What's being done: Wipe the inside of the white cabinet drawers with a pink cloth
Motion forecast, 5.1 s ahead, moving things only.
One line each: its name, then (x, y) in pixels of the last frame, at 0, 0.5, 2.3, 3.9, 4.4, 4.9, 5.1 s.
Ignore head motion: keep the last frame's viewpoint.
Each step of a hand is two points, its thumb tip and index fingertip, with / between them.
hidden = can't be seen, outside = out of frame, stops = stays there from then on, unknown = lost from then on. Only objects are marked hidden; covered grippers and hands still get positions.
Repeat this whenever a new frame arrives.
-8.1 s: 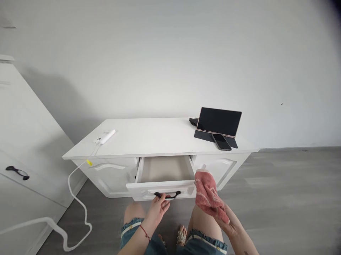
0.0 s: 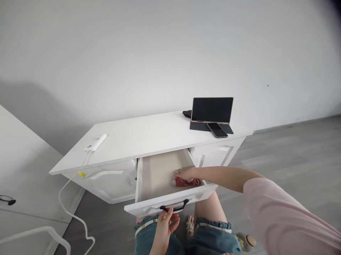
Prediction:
pink cloth: (184, 181) (186, 181) (205, 192) (200, 199) (155, 219) (162, 209) (197, 197)
left hand: (173, 207)/(171, 216) (174, 208)/(172, 214) (173, 208)/(172, 210) (173, 210)/(173, 212) (154, 238)/(152, 234) (163, 226)/(161, 222) (171, 209)/(170, 208)
right hand: (190, 183)/(176, 179) (189, 182)/(180, 180) (207, 203)/(204, 195) (200, 206)/(203, 197) (159, 213)/(162, 215) (160, 206)/(157, 202) (194, 196)/(184, 196)

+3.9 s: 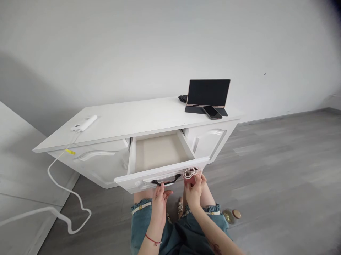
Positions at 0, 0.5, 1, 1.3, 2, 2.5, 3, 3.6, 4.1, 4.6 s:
pink cloth: (191, 175) (146, 193) (151, 179) (187, 168) (198, 177) (203, 182) (201, 180) (202, 182) (204, 193) (208, 187)
white drawer with black handle: (159, 161) (161, 159) (161, 159) (158, 160) (160, 157) (159, 148) (158, 143) stops
left hand: (164, 183)/(164, 186) (144, 208)/(143, 205) (153, 198)/(152, 195) (162, 182)/(161, 182) (162, 172)/(160, 174) (160, 157)/(158, 160) (157, 147)/(156, 149) (157, 144)/(155, 146) stops
right hand: (190, 181)/(194, 172) (150, 188)/(154, 190) (150, 177)/(147, 174) (185, 168)/(175, 168) unknown

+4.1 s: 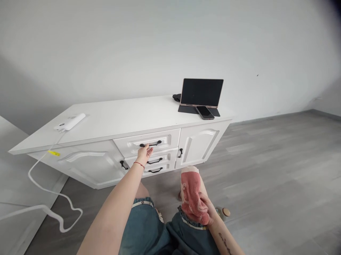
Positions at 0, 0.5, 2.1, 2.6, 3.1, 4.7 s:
pink cloth: (193, 195) (197, 189) hidden (196, 188) (182, 176) (148, 160)
white drawer with black handle: (154, 159) (154, 159) (152, 158) (153, 163) (152, 171) (155, 176)
left hand: (149, 144)/(147, 145) (149, 144)/(147, 145) (152, 162)/(151, 163) (154, 174)/(153, 173) (155, 186)/(159, 190) (157, 197)/(161, 199)
right hand: (194, 193)/(190, 190) (198, 187)/(193, 181) unknown

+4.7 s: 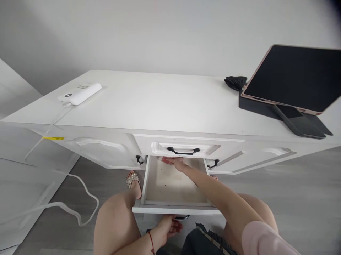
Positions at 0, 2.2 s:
left hand: (175, 214)/(180, 222) (176, 205)/(177, 212)

